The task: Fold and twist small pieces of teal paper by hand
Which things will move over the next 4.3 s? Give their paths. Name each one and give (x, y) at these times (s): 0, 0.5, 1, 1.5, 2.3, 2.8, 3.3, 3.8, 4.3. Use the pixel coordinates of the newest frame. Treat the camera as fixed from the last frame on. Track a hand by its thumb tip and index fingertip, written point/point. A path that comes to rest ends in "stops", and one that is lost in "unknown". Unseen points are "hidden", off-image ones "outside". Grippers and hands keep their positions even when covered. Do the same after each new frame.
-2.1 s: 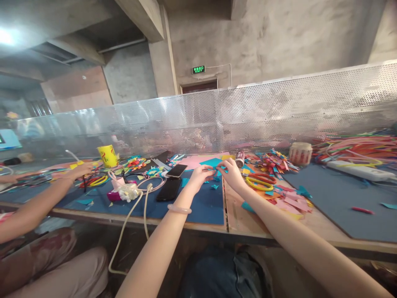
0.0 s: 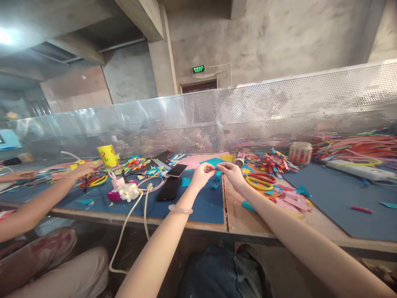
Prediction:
left hand: (217, 171)/(214, 170) (217, 172)/(215, 169) (215, 170)/(213, 168) (216, 168)/(217, 168) (216, 169)/(215, 170) (215, 169)/(214, 169) (214, 167)/(214, 169) (211, 166)/(211, 169) (210, 166)/(210, 169)
right hand: (218, 165)/(216, 166) (218, 165)/(216, 168) (217, 167)/(214, 167) (217, 167)/(217, 169) (217, 169)/(217, 169) (217, 169)/(214, 169) (217, 169)/(216, 170) (216, 171)/(212, 169) (215, 173)/(208, 170)

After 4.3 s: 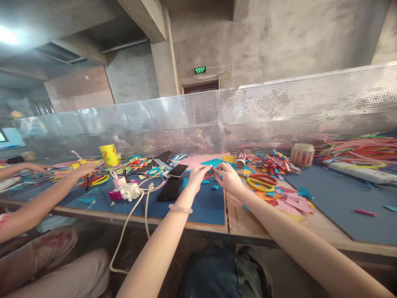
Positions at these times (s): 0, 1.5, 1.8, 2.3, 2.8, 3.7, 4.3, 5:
left hand: (212, 166)/(212, 169) (215, 168)/(215, 170) (216, 172)/(216, 173) (213, 169)/(213, 171) (213, 170)/(214, 171) (212, 172)/(213, 171) (214, 173)/(214, 172) (216, 173)/(217, 174)
right hand: (216, 174)/(210, 171) (217, 170)/(218, 175) (218, 170)/(221, 177) (215, 174)/(216, 173) (217, 171)/(216, 174) (217, 171)/(215, 172) (217, 169)/(217, 168) (217, 170)/(218, 166)

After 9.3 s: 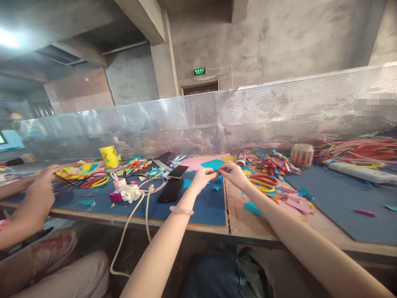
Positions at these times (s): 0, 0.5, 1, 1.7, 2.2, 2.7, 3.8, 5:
left hand: (220, 173)/(218, 176) (219, 173)/(218, 177) (221, 175)/(218, 174) (221, 176)/(216, 173) (216, 170)/(216, 165) (216, 169)/(216, 167) stops

